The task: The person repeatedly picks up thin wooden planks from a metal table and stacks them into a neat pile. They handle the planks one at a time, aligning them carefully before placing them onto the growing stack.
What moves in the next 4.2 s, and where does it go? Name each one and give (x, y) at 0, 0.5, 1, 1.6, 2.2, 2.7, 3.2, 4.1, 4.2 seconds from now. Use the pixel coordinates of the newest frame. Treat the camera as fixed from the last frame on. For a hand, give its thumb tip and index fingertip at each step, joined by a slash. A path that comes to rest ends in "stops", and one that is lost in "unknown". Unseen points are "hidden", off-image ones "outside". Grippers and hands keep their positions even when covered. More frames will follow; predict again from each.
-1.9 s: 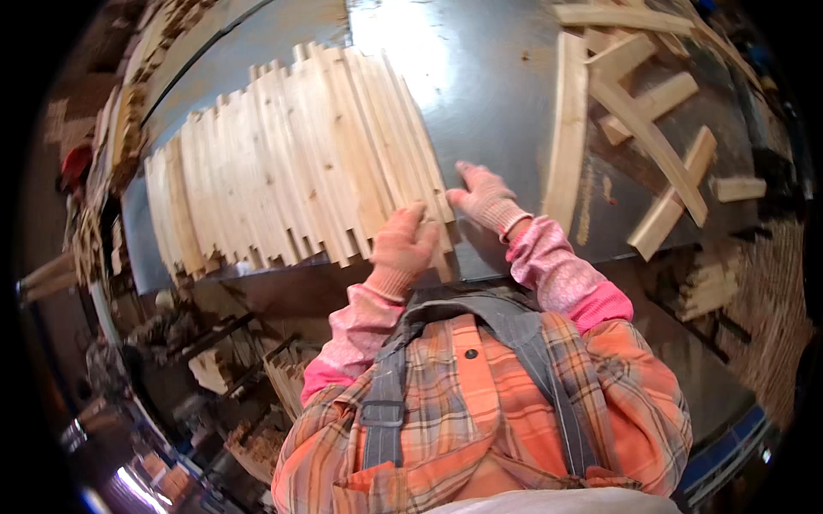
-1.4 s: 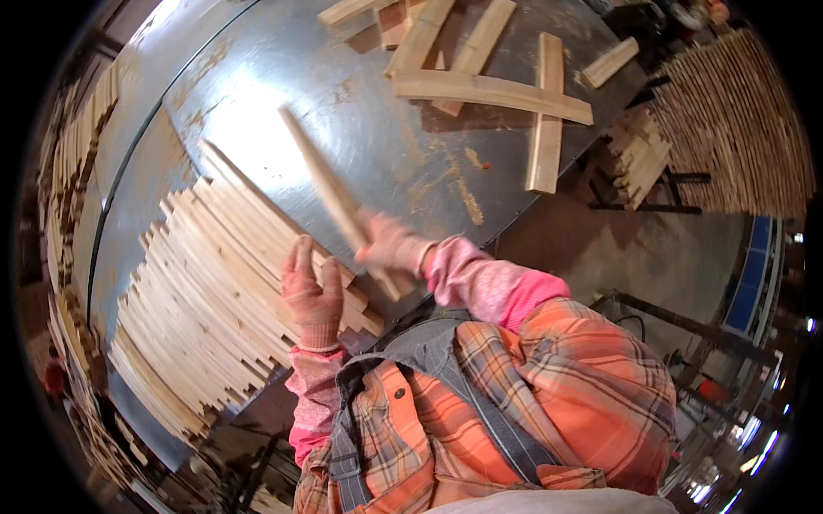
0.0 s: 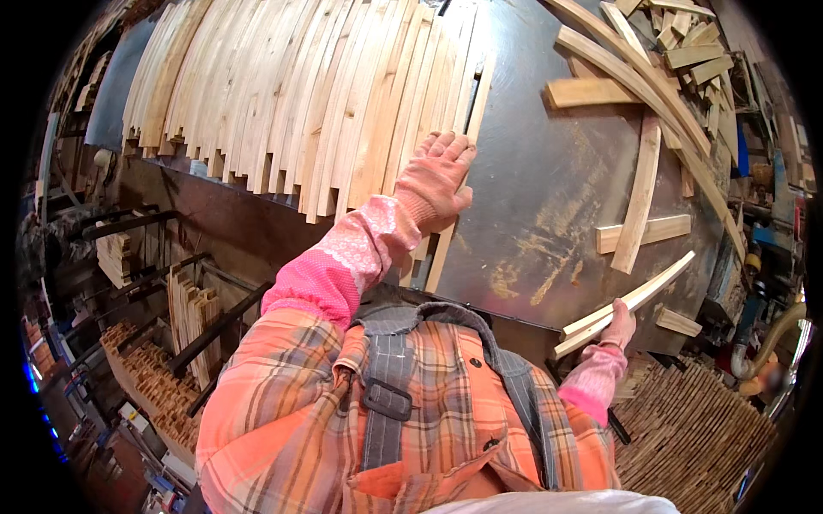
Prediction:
pair of thin pale curved planks: (628, 305) (491, 151) (481, 142) (483, 118) (433, 107) (399, 97) (432, 81) (331, 95) (331, 95)
brownish curved plank: (167, 71) (167, 71) (167, 71) (190, 59) (174, 79) (173, 67) (172, 50) (241, 148) (236, 142)
left hand: (468, 186)/(470, 145) (466, 182)/(468, 144) (222, 114)/(205, 103) (182, 78)/(172, 87) (172, 100)/(164, 102) (165, 89)/(161, 91) (165, 84)/(159, 85) (261, 224)/(240, 224) (266, 221)/(246, 223)
right hand: (615, 300)/(617, 300) (497, 179)/(497, 157) (485, 142)/(488, 155) (464, 117)/(461, 121) (414, 110)/(443, 116) (375, 81)/(394, 104) (408, 94)/(429, 100) (280, 165)/(293, 123) (280, 189)/(285, 141)

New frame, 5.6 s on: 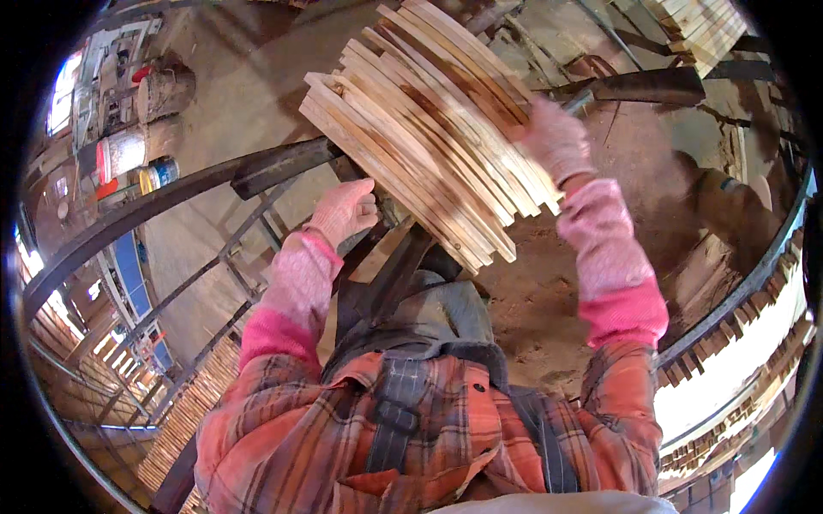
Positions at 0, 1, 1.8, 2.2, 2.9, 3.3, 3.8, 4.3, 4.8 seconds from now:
brownish curved plank: (482, 80) (530, 59) (566, 55) (533, 27) hidden hidden hidden hidden hidden
pair of long curved planks: hidden hidden hidden hidden hidden (527, 482) (527, 482) (529, 479) (536, 455)
left hand: (372, 178)/(376, 180) (544, 78)/(536, 88) (573, 43)/(562, 44) (569, 68)/(553, 57) (570, 60)/(573, 47) (603, 357)/(608, 347) (540, 471)/(545, 468) (513, 474)/(522, 472) (523, 476)/(526, 472)
right hand: (521, 129)/(537, 116) (537, 60)/(561, 55) (596, 98)/(600, 75) (580, 86)/(576, 85) (583, 242)/(588, 232) (540, 399)/(550, 395) (456, 442)/(457, 442) (489, 490)/(492, 500) (502, 474)/(506, 471)

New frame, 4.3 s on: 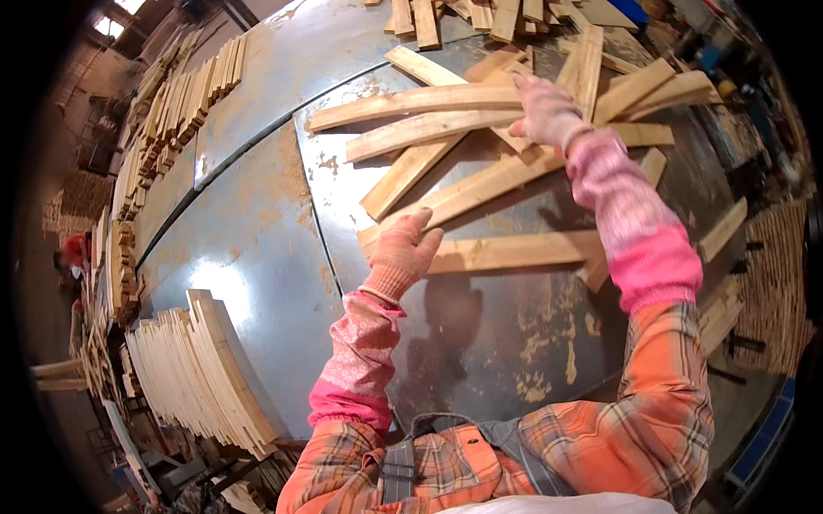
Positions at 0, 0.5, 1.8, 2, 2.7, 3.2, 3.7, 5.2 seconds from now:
pair of long curved planks: (437, 113) (423, 174) (405, 201) (411, 198) (414, 217) (332, 343) (328, 365) (244, 365)
streaked curved plank: (588, 75) (588, 75) (574, 86) (564, 87) (559, 119) stops
long tan curved plank: (465, 193) (465, 193) (465, 193) (465, 193) (465, 193) (412, 284) (328, 362) hidden
golden-brown flat plank: (512, 251) (512, 251) (512, 251) (512, 251) (512, 251) (512, 251) (512, 251) (490, 270)
left hand: (437, 233)/(425, 213) (429, 181)/(426, 183) (429, 199)/(414, 196) (431, 196)/(418, 189) (424, 217)/(412, 210) (327, 345)/(311, 341) (303, 355)/(297, 348) (303, 253)/(286, 236)
right hand: (520, 130)/(520, 81) (471, 213)/(473, 177) (570, 156)/(573, 155) (580, 153)/(581, 150) (493, 193)/(469, 153) (438, 304)/(431, 286) (312, 364)/(322, 347) (521, 317)/(533, 289)

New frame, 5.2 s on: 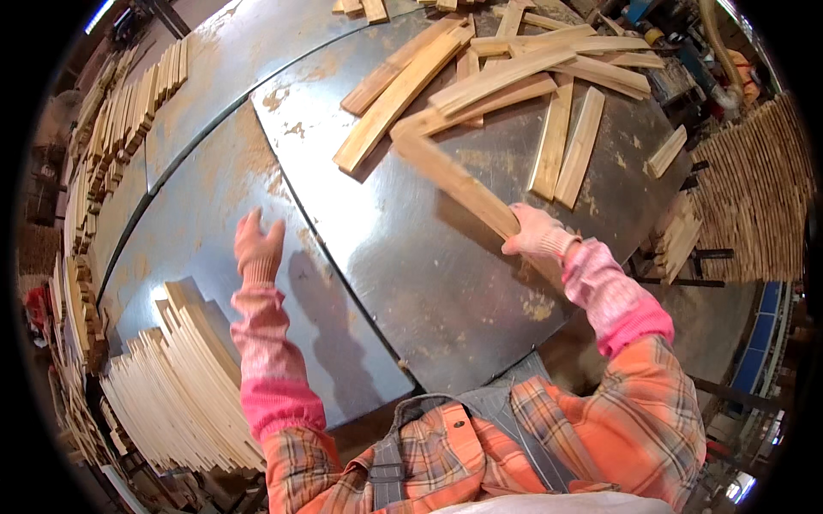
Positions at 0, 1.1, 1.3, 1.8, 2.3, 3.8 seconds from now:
golden-brown flat plank: (473, 195) (422, 224) (429, 257) (376, 295) (384, 291) (265, 346)
pale wide curved plank: (400, 95) (452, 219) (457, 242) (466, 240) (459, 250) hidden
reddish wide plank: (396, 64) (463, 172) (460, 193) (395, 215) stops
left hand: (275, 224)/(253, 212) (438, 224)/(413, 226) (430, 252)/(423, 250) (374, 295)/(362, 292) (384, 289)/(373, 283) (279, 356)/(231, 353)
right hand: (508, 241)/(510, 216) (468, 183)/(469, 176) (467, 203)/(468, 197) (483, 282)/(503, 242) (478, 305)/(497, 262) (451, 283)/(453, 251)

